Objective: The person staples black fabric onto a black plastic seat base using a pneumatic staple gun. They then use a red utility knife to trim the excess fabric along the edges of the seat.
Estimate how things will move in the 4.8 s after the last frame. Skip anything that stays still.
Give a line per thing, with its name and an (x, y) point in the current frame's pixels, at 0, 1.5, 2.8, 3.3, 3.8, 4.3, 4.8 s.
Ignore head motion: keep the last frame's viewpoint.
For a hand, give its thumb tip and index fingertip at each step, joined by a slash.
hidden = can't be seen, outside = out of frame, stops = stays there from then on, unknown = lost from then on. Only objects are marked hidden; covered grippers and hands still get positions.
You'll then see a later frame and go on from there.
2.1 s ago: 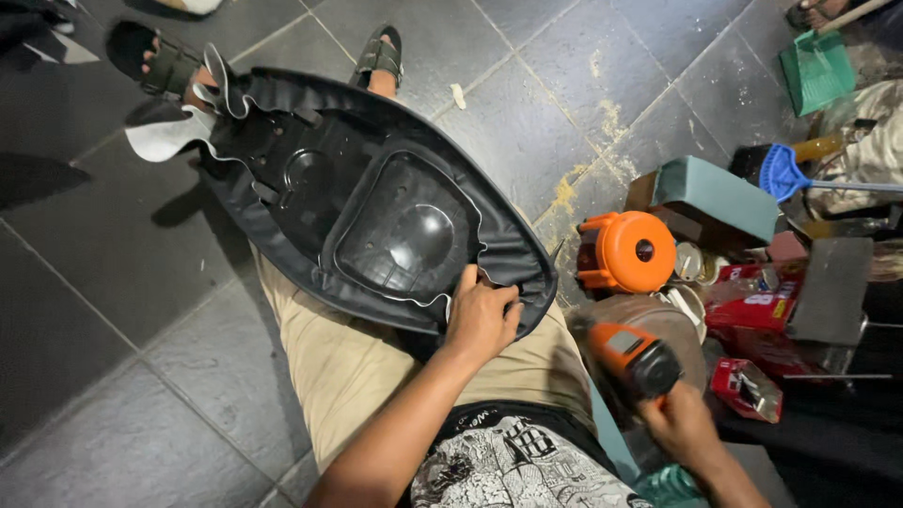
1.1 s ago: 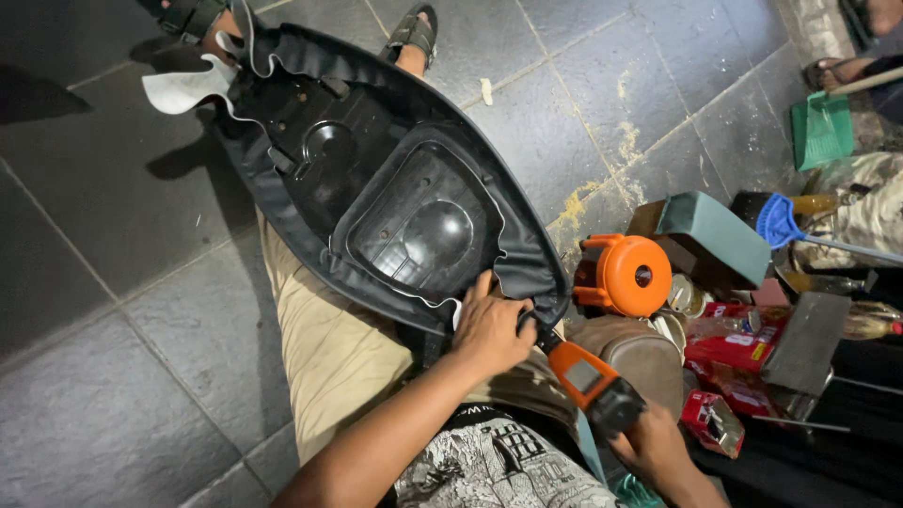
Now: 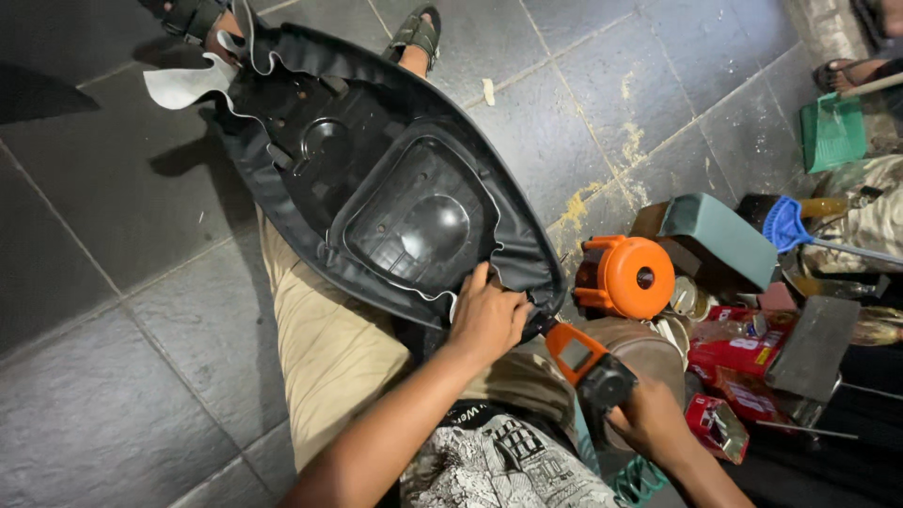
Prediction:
black motorcycle seat with fabric cover: (385, 186) (385, 181) (397, 197) (414, 217) (408, 213) (401, 206) (409, 207)
orange and black pneumatic staple gun: (590, 368) (549, 377) (652, 359) (671, 364) stops
left hand: (530, 311)/(522, 316) (520, 322)/(517, 319) (448, 375)/(448, 335) (381, 294)/(364, 283) (278, 201)/(272, 210) (308, 260)/(272, 244) (345, 268)/(322, 260)
right hand: (604, 410)/(612, 379) (553, 431)/(572, 389) (624, 386)/(668, 366) (533, 242)/(531, 223) (518, 229)/(517, 209) (517, 236)/(515, 215) (518, 233)/(515, 221)

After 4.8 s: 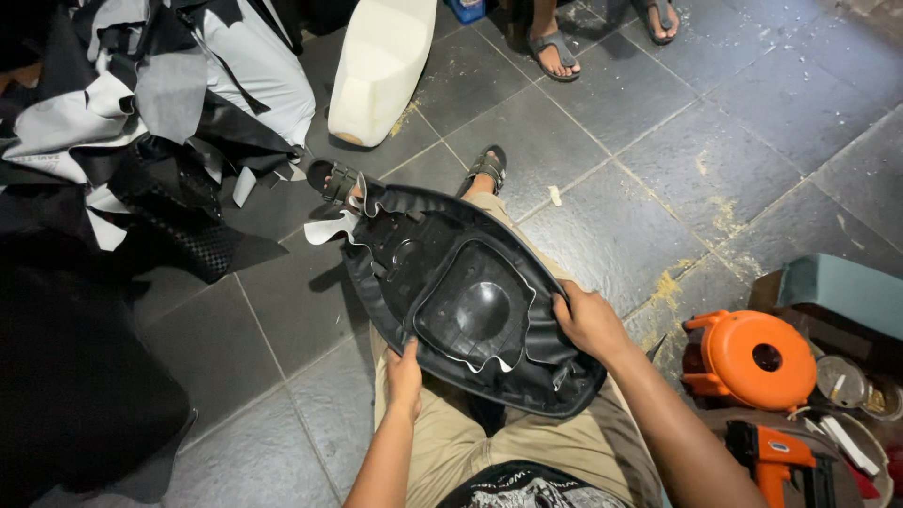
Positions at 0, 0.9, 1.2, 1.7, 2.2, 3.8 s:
black motorcycle seat with fabric cover: (463, 294) (474, 290) (478, 294) (472, 289) (512, 340) (528, 368)
left hand: (416, 345)/(404, 342) (432, 343)/(420, 339) (392, 310)/(397, 306) (355, 290)/(358, 299) (297, 372)/(329, 355) (398, 443)/(367, 403)
right hand: (556, 306)/(558, 297) (517, 238)/(541, 253) (487, 215)/(511, 228) (453, 204)/(463, 198) (540, 253)/(538, 233) (467, 301)/(467, 292)

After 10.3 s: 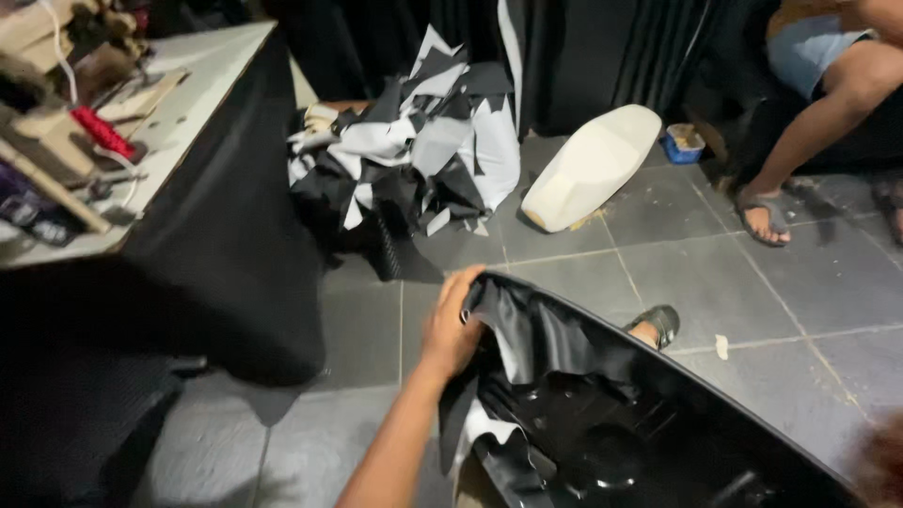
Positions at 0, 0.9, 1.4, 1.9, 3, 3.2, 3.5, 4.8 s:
black motorcycle seat with fabric cover: (642, 430) (555, 373) (543, 373) (544, 372) (564, 376) (566, 374) (565, 378) (599, 398)
red utility knife: hidden (565, 325) (548, 313) (563, 321) (601, 334) (600, 339) (586, 333) (606, 351)
left hand: (479, 325)/(481, 275) (503, 355)/(515, 326) (496, 347)/(508, 336) (499, 338)/(510, 336) (544, 329)/(536, 311) (534, 325)/(538, 323) (536, 324)/(534, 328) (589, 360)/(554, 352)

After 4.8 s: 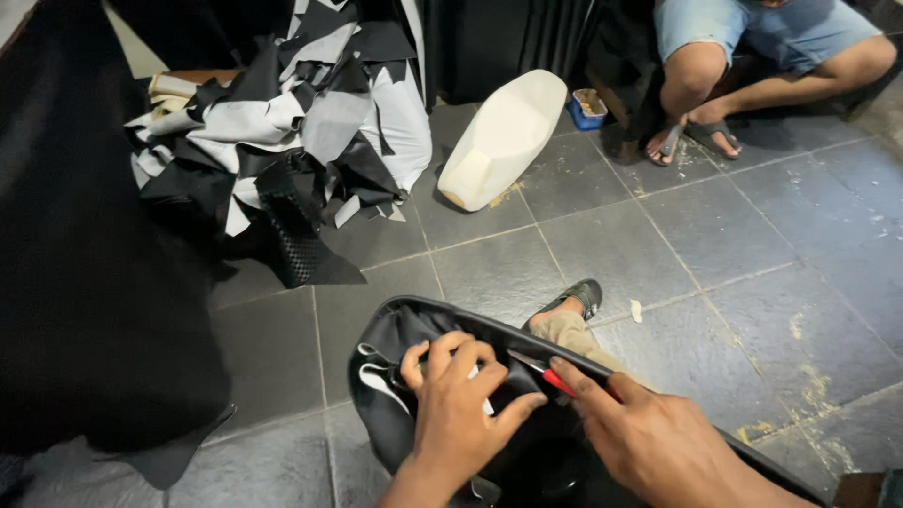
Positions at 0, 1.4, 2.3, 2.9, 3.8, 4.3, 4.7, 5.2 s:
black motorcycle seat with fabric cover: (557, 452) (583, 466) (610, 496) outside outside outside outside outside
red utility knife: (555, 378) (595, 410) (624, 413) (672, 441) (715, 464) (705, 460) (705, 458) (730, 461)
left hand: (542, 405)/(501, 397) (542, 409)/(541, 410) (598, 435)/(569, 430) (594, 494)/(575, 485) outside (640, 461)/(611, 461) (650, 480)/(626, 428) (621, 489)/(587, 495)
right hand: (585, 427)/(560, 372) (630, 460)/(603, 403) (652, 466)/(630, 407) (702, 492)/(681, 430) outside/(727, 458) outside/(716, 459) outside/(713, 456) outside/(740, 461)

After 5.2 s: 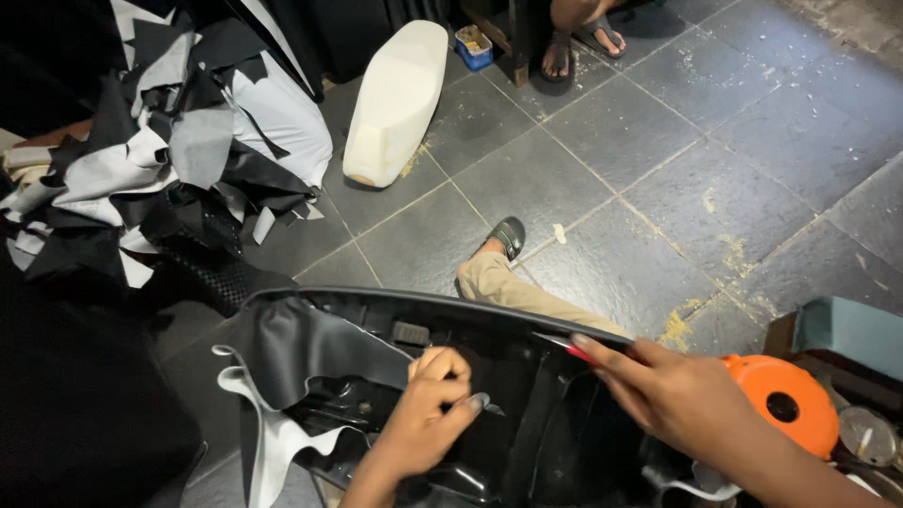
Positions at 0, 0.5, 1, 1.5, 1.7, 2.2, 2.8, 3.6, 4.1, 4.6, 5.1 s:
black motorcycle seat with fabric cover: (515, 416) (495, 428) (452, 416) (380, 423) (376, 429) (346, 442) (353, 440) (348, 433) stops
red utility knife: (578, 351) (686, 446) (762, 429) (668, 466) (661, 465) (597, 458) (552, 437) (559, 439) (563, 450) (553, 427) (547, 420)
left hand: (481, 408)/(451, 424) (361, 447)/(354, 418) (207, 384)/(202, 356) (183, 361)/(176, 351) (147, 396)/(127, 400) (520, 440)/(492, 476) (527, 453)/(500, 487) (527, 460)/(502, 489) (529, 450)/(502, 476) (518, 436)/(509, 472) (518, 434)/(505, 470)
right hand: (611, 390)/(583, 349) (662, 478)/(680, 442) (724, 430)/(730, 443) (627, 480)/(648, 497) (622, 471)/(638, 471) (610, 483)/(597, 452) (572, 468)/(567, 445) (569, 467)/(589, 473) (576, 475)/(594, 475) (569, 454)/(583, 454) (561, 447)/(578, 446)

